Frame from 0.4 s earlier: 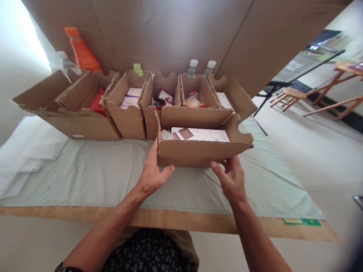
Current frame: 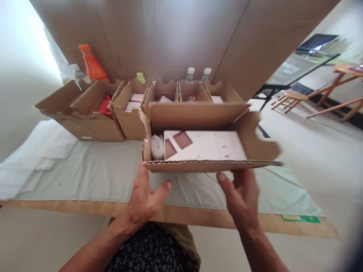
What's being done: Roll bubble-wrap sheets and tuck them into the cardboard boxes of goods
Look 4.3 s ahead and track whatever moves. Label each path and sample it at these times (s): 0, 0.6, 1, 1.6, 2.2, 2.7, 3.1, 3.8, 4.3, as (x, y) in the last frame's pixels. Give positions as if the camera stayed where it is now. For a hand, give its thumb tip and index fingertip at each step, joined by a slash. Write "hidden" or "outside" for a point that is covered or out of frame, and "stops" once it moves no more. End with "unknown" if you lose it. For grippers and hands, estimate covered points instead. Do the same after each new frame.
small bubble-wrap roll: (157, 147) (180, 173) (213, 176) (250, 170) (285, 164) hidden hidden hidden hidden
cardboard box with white carton: (204, 144) (223, 165) (265, 172) (279, 161) (289, 152) (265, 119) (262, 112) stops
cardboard box with white carton: (222, 92) (222, 92) (222, 92) (222, 92) (222, 92) (222, 92) (222, 92) (250, 152) (291, 197)
left hand: (168, 176)/(158, 148) (185, 208)/(171, 171) (214, 221)/(201, 175) (214, 223)/(221, 203) (241, 192)/(243, 163) (207, 195)/(216, 181) (208, 194)/(217, 181) (187, 159)/(181, 146) (207, 199)/(204, 168)

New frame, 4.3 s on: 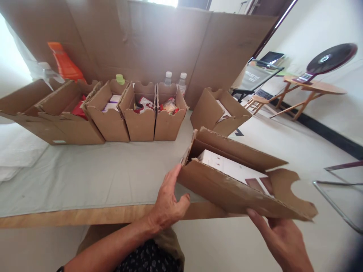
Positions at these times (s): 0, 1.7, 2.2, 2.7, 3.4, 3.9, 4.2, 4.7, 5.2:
cardboard box with white carton: (241, 178) (166, 140) stops
short bubble-wrap sheet: hidden outside outside outside (96, 171) (95, 181) (97, 181) (101, 180) outside
long bubble-wrap sheet: hidden hidden hidden hidden outside outside outside (41, 176) (47, 187)
left hand: (182, 192)/(180, 163) (51, 181)/(52, 169) (7, 151)/(5, 149) outside/(13, 201) (47, 207)/(53, 204) outside outside (65, 189)/(70, 177) outside

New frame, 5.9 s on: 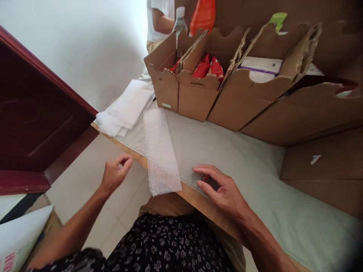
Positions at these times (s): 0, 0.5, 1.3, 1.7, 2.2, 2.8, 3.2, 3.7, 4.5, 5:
long bubble-wrap sheet: (161, 151) (164, 161) (230, 214) (238, 190) (230, 183) (229, 182) (226, 183) (224, 186) (225, 191) (226, 195)
left hand: (132, 157)/(133, 158) (158, 191)/(161, 198) (227, 166)/(226, 151) (206, 212)/(207, 182) (198, 191)/(204, 176) (200, 208)/(208, 195) (204, 193)/(209, 188) (204, 197)/(211, 194) (213, 180)/(213, 175) (221, 209)/(216, 190)
right hand: (198, 179)/(192, 171) (189, 187)/(176, 171) outside/(228, 263) (238, 226)/(228, 214) (237, 205)/(254, 189) (223, 221)/(215, 210) (235, 222)/(236, 214) (233, 215)/(232, 201) (230, 211)/(233, 195) (235, 212)/(234, 199)

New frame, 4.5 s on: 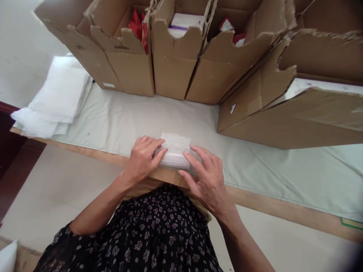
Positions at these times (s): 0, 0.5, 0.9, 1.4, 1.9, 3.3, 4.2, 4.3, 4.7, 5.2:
cardboard box with white carton: (292, 98) (292, 98) (292, 98) (292, 98) (292, 98) (292, 98) hidden outside (313, 145) (357, 152)
long bubble-wrap sheet: (175, 153) (173, 156) (178, 171) (232, 135) (321, 76) (291, 88) (321, 53) (260, 103) (223, 148) (257, 157)
left hand: (165, 148)/(165, 143) (167, 169)/(168, 155) (181, 176)/(176, 163) (181, 171)/(186, 158) (182, 172)/(192, 167) (187, 169)/(196, 165) (289, 156)/(300, 94) (262, 160)/(263, 114) (221, 190)/(215, 154) (237, 203)/(252, 171)
right hand: (181, 167)/(181, 154) (182, 166)/(179, 157) (189, 181)/(187, 162) unknown

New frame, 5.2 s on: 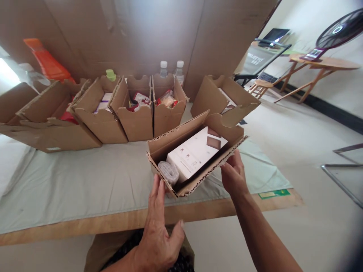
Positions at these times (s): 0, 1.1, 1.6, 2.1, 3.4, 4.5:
cardboard box with white carton: (196, 154) (194, 142) (204, 138) (207, 127) (199, 102) (199, 102)
long bubble-wrap sheet: (168, 172) (187, 161) (201, 157) (207, 137) hidden hidden
cardboard box with red snack bag: (169, 104) (169, 104) (169, 104) (169, 104) (169, 104) (150, 172)
left hand: (175, 217)/(162, 185) (195, 215)/(189, 180) (204, 213)/(208, 179) (216, 193)/(217, 160) (115, 192)/(115, 181) (110, 232)/(99, 212)
right hand: (219, 159)/(220, 144) (218, 136)/(217, 122) unknown

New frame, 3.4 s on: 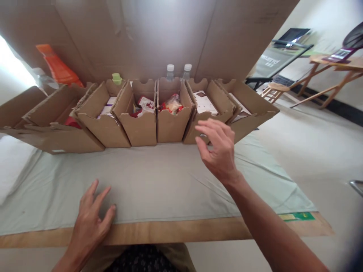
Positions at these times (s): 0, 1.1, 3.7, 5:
short bubble-wrap sheet: (12, 159) (12, 159) (49, 198) (134, 199)
cardboard box with red snack bag: (173, 112) (148, 186) (162, 144) (162, 144)
left hand: (112, 202)/(113, 189) (103, 248)/(92, 226) (66, 193)/(73, 193) (107, 188)/(107, 185)
right hand: (197, 136)/(192, 128) (170, 172)/(165, 162) (180, 189)/(181, 184) (158, 186)/(159, 178)

